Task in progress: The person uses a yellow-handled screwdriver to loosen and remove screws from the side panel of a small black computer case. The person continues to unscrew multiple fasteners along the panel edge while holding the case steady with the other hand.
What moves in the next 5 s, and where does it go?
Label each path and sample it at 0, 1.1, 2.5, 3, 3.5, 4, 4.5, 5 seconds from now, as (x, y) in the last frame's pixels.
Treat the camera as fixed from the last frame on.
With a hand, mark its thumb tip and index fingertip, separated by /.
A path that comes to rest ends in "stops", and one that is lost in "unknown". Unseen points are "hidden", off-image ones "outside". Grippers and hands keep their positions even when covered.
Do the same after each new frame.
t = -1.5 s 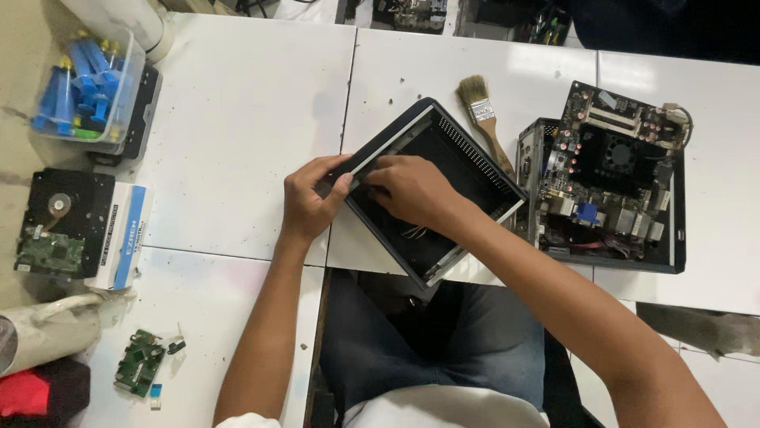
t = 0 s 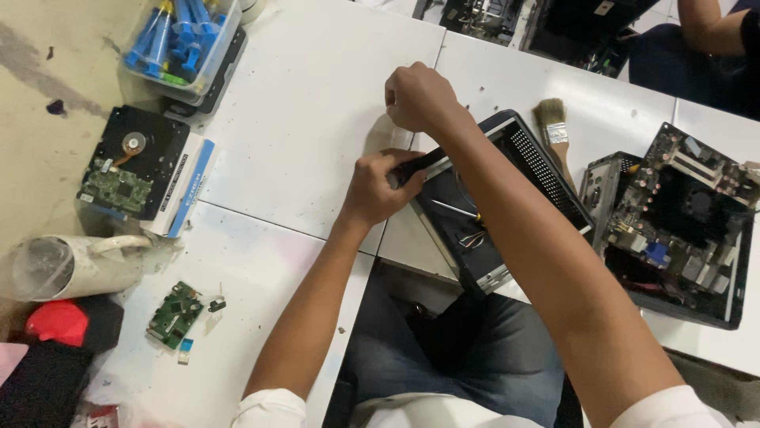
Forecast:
black computer case panel: (493, 200) (475, 201) stops
yellow-handled screwdriver: (477, 218) (514, 199) (530, 184) (530, 184) (530, 188) (529, 189) (530, 177) (526, 179)
left hand: (425, 171)/(424, 155) (425, 170)/(421, 156) (488, 136)/(505, 115) (489, 137)/(505, 113) (492, 139)/(509, 116) (490, 138)/(508, 117) (487, 136)/(503, 113) (494, 143)/(508, 118)
right hand: (397, 106)/(393, 111) (504, 213)/(513, 215) (519, 192)/(526, 193) (519, 193)/(526, 195) (519, 197)/(527, 197) (515, 199)/(526, 197) (524, 197)/(528, 181) (513, 197)/(526, 186)

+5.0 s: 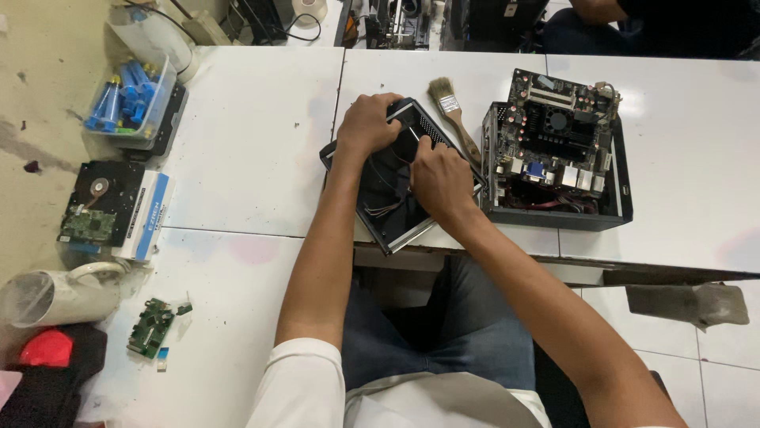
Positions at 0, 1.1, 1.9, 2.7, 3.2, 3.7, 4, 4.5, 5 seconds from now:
left hand: (394, 122)/(402, 100) (410, 130)/(417, 125) (403, 134)/(409, 128) (403, 130)/(409, 126) (401, 130)/(407, 125) (387, 126)/(400, 115) (379, 125)/(390, 99) (385, 122)/(390, 95) (386, 122)/(391, 97)
right hand: (419, 161)/(428, 149) (427, 152)/(446, 154) (430, 168)/(430, 149) (432, 149)/(437, 150) (422, 160)/(438, 142) (432, 168)/(442, 153) (423, 159)/(428, 143) stops

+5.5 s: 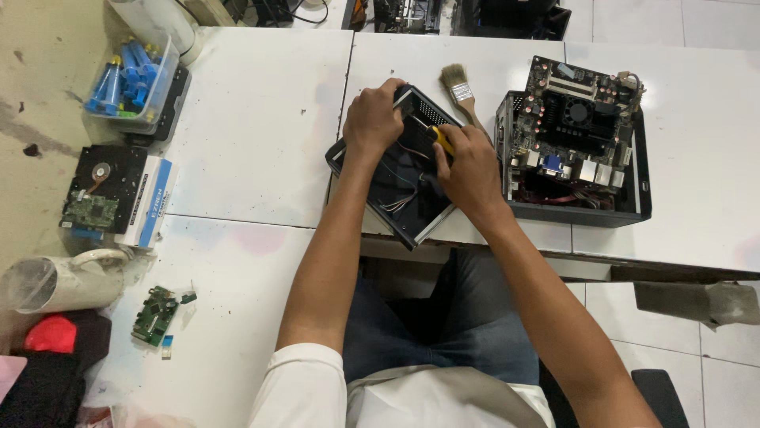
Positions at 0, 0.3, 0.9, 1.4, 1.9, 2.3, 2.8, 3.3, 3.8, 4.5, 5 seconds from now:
right hand: (435, 146)/(438, 127) (436, 144)/(440, 129) (440, 150)/(443, 131) (440, 151)/(442, 133) (431, 152)/(443, 151) (443, 147)/(437, 141) (429, 143)/(437, 138) (436, 134)/(450, 134) (440, 138)/(446, 127) (434, 145)/(443, 124) (433, 146)/(442, 133)

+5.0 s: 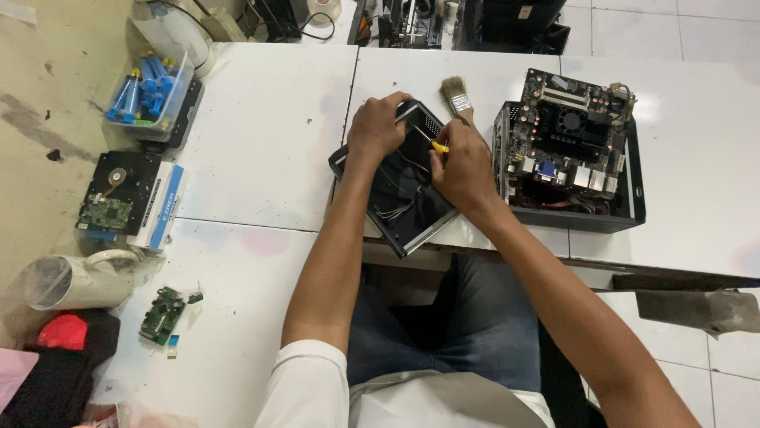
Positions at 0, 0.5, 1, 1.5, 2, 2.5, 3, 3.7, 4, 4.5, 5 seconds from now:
right hand: (433, 153)/(441, 140) (439, 149)/(454, 129) (435, 157)/(440, 148) (436, 145)/(450, 137) (434, 145)/(442, 135) (435, 156)/(460, 124) (434, 147)/(441, 140) (438, 139)/(449, 128) (437, 153)/(445, 136) (442, 137)/(447, 132) (441, 141)/(447, 132)

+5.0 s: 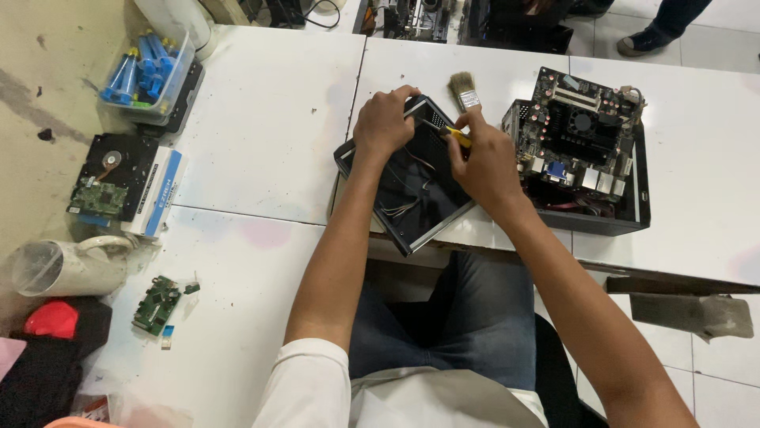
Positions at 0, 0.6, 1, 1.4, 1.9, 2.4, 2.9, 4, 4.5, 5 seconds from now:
yellow-handled screwdriver: (452, 134) (445, 142) (448, 145) (445, 144) (444, 146) (444, 148) (443, 152) stops
right hand: (450, 138)/(457, 128) (442, 149)/(446, 135) (444, 154)/(452, 137) (441, 158)/(448, 138) (440, 158)/(451, 144) (439, 156)/(449, 144) (437, 158)/(443, 143) (432, 156)/(438, 149) (439, 170)/(443, 150) (440, 161)/(442, 150)

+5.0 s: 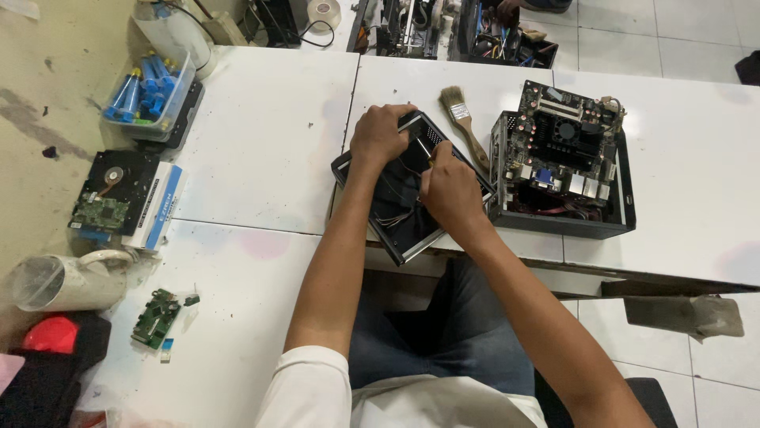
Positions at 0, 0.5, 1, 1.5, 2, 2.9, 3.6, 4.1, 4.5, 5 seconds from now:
right hand: (433, 171)/(435, 160) (440, 171)/(438, 144) (433, 166)/(440, 162) (428, 164)/(441, 156) (435, 172)/(441, 153) (428, 167)/(443, 153) (432, 170)/(440, 160) (431, 161)/(445, 155) stops

